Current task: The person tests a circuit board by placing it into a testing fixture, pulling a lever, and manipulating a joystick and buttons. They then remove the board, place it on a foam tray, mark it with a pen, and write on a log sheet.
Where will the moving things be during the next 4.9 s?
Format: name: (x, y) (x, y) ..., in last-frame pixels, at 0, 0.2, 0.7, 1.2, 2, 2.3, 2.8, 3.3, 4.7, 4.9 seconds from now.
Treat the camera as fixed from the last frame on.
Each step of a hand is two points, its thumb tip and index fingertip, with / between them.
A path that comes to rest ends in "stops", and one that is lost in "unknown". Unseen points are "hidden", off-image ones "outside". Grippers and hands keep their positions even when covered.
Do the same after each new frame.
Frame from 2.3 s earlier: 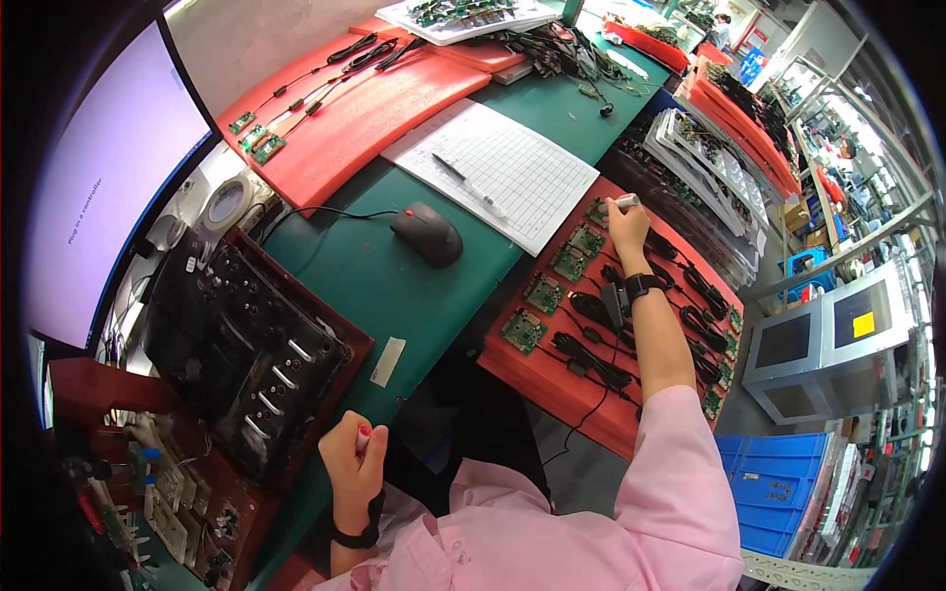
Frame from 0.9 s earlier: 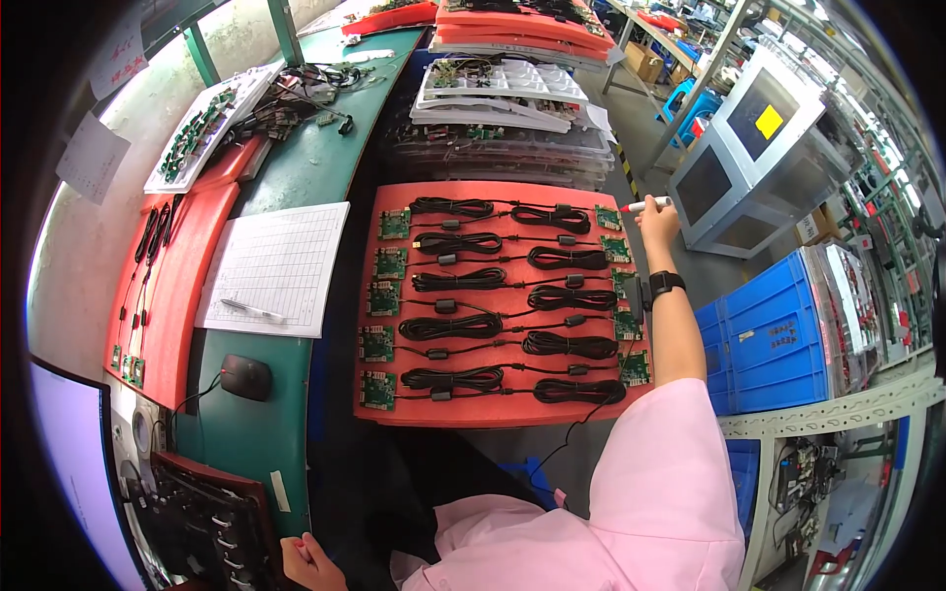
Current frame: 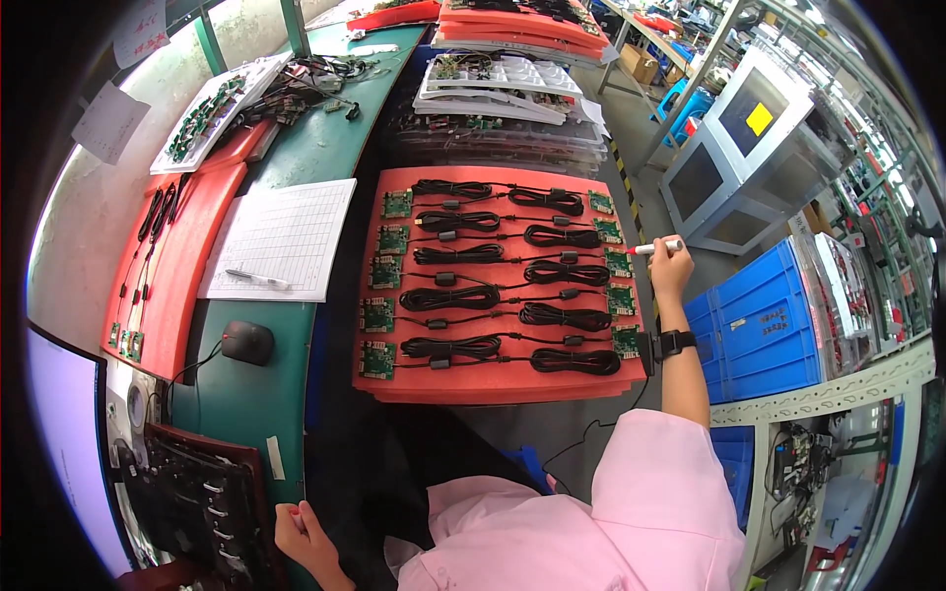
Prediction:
red and white marker: (656, 248) (654, 255) (662, 288) (670, 325) (487, 498) (406, 534) (354, 524) (216, 397) stops
marker cap: (297, 519) (297, 517) (293, 517) (288, 520) (388, 486) (376, 512) (325, 532) (194, 381) stops
ballpoint pen: (259, 278) (259, 278) (259, 278) (259, 278) (259, 278) (259, 278) (259, 278) (259, 278) (269, 386) (269, 386)
left hand: (297, 500)/(302, 521) (298, 499)/(301, 519) (293, 499)/(296, 516) (290, 504)/(296, 518) (384, 496)/(375, 484) (373, 521)/(359, 510) (330, 541)/(331, 528) (316, 524)/(311, 525) (320, 525)/(316, 529) unknown
right hand: (658, 237)/(659, 245) (657, 245)/(658, 253) (668, 278)/(665, 286) (683, 314)/(679, 320) (524, 478)/(514, 458) (434, 529)/(415, 512) (348, 538)/(325, 528) (238, 324)/(209, 318) (266, 435)/(278, 427) (266, 434)/(276, 426)

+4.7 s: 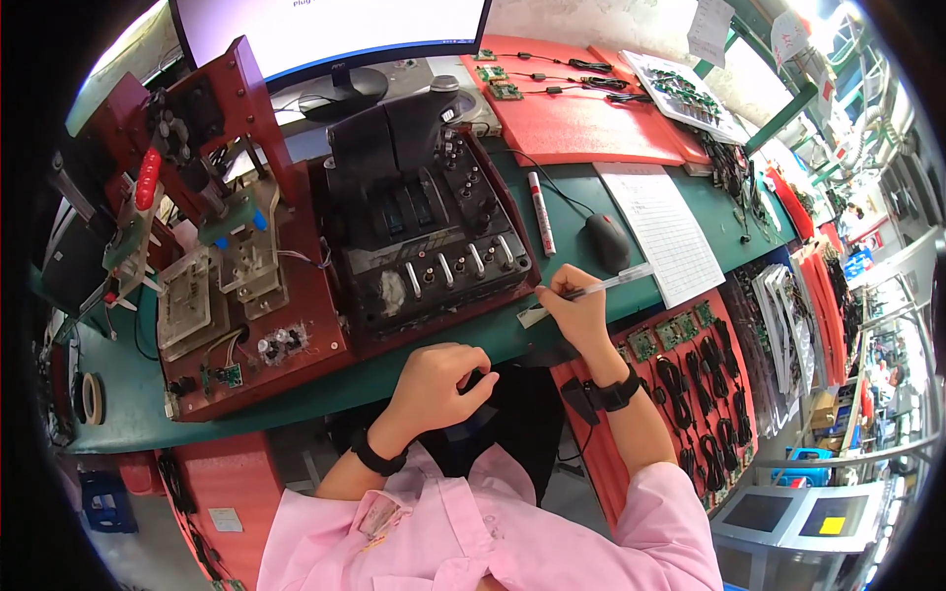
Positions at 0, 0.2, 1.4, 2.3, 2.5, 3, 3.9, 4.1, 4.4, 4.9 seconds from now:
ballpoint pen: (603, 285) (604, 286) (598, 288) (597, 288) (597, 288) (608, 292) (614, 217) (613, 220) (614, 204) (630, 213)

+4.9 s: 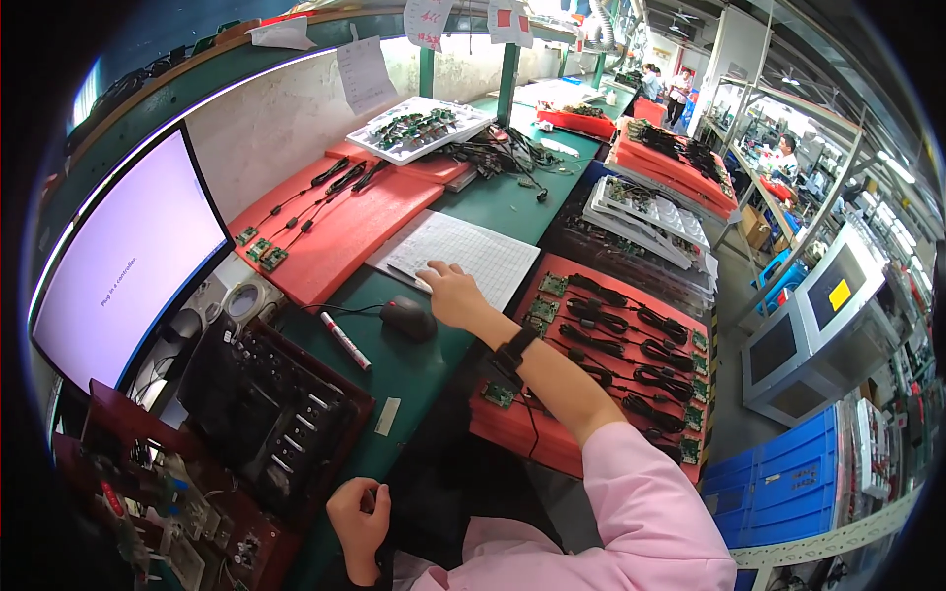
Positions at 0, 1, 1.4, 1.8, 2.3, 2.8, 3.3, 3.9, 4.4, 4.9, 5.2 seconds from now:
left hand: (381, 485)/(374, 489) (391, 551)/(375, 537) outside outside outside outside unknown
right hand: (437, 295)/(421, 278) (427, 541)/(423, 543) (403, 535)/(400, 538) (396, 549)/(395, 553) (404, 545)/(402, 549) (417, 572)/(414, 574) outside outside outside/(192, 585) (222, 575)/(193, 571) (196, 545)/(173, 541)

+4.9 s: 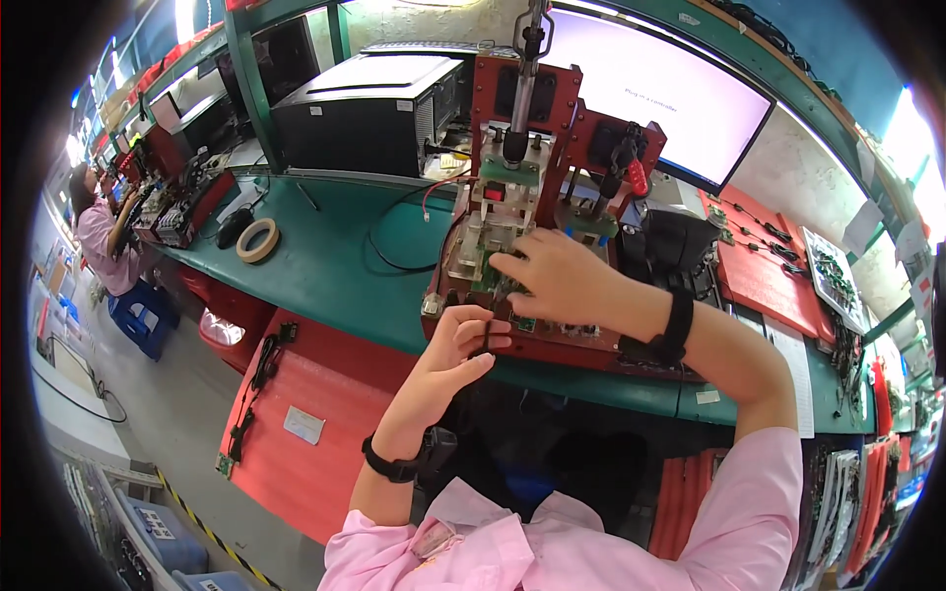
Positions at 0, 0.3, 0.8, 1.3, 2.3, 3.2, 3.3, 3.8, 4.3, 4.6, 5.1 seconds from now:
green circuit board with black cable: (503, 281) (498, 238) (501, 233) (483, 249) (500, 248) (488, 248) (490, 246) (488, 254) (487, 253) (495, 256) (495, 248)
red-handled fixture lever: (534, 27) (534, 27) (534, 27) (534, 27) (561, 68) (532, 96) (531, 96) (525, 93) (521, 88) (517, 93) (511, 94)
left hand: (488, 348)/(482, 311) (483, 357)/(476, 316) (475, 359)/(473, 337) (479, 370)/(470, 348) (493, 422)/(497, 413) (363, 419)/(366, 407) (343, 406)/(351, 395) (335, 388)/(344, 372) (369, 370)/(377, 352) (414, 361)/(417, 342) (427, 328)/(441, 328)
right hand: (521, 295)/(500, 258) (518, 256)/(501, 227) (515, 257)/(497, 234) (518, 248)/(511, 206) (527, 81)/(531, 78) (506, 101)/(514, 100) (504, 102)/(512, 100) (496, 100)/(507, 98) (489, 96)/(498, 94) (488, 102)/(494, 97) (486, 103)/(490, 96)

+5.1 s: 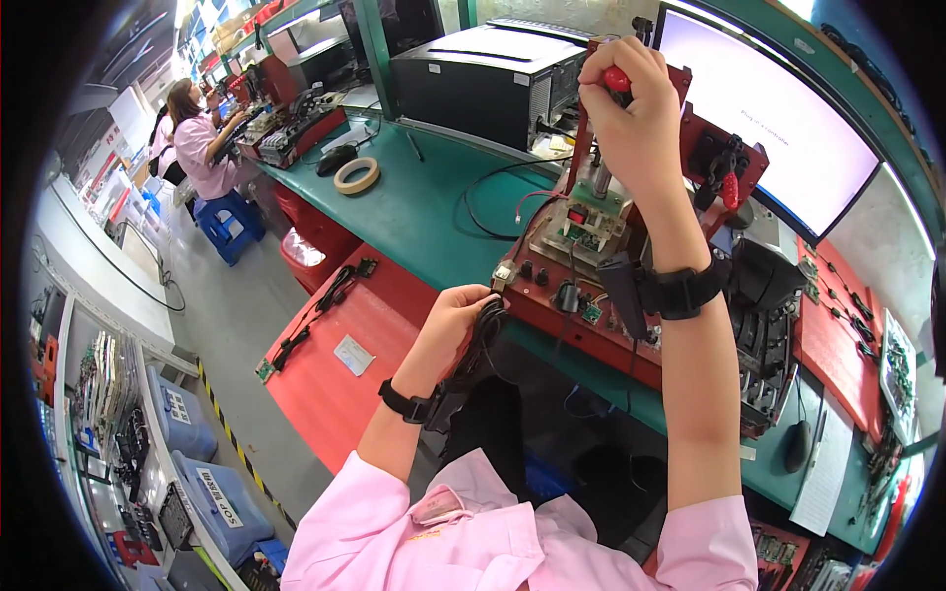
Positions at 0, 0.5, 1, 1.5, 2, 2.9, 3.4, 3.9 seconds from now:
green circuit board with black cable: (310, 316) (310, 316) (310, 316) (310, 316) (312, 328) (394, 158) (466, 177) (523, 175)
red-handled fixture lever: (616, 80) (624, 87) (661, 89) (681, 101) (684, 99) (608, 91) (611, 92) (624, 99)
left hand: (497, 294)/(510, 297) (503, 290)/(504, 304) (428, 277)/(438, 289) (304, 337)/(294, 337) (302, 344)/(305, 349) (337, 126)/(330, 125) (420, 182)/(408, 173) (318, 334)/(306, 324)
right hand: (591, 85)/(596, 79) (591, 92)/(597, 87) (623, 92)/(627, 82) (636, 103)/(651, 97) (630, 106)/(648, 93) (585, 104)/(600, 89) (589, 104)/(601, 87) (548, 84)/(569, 69)

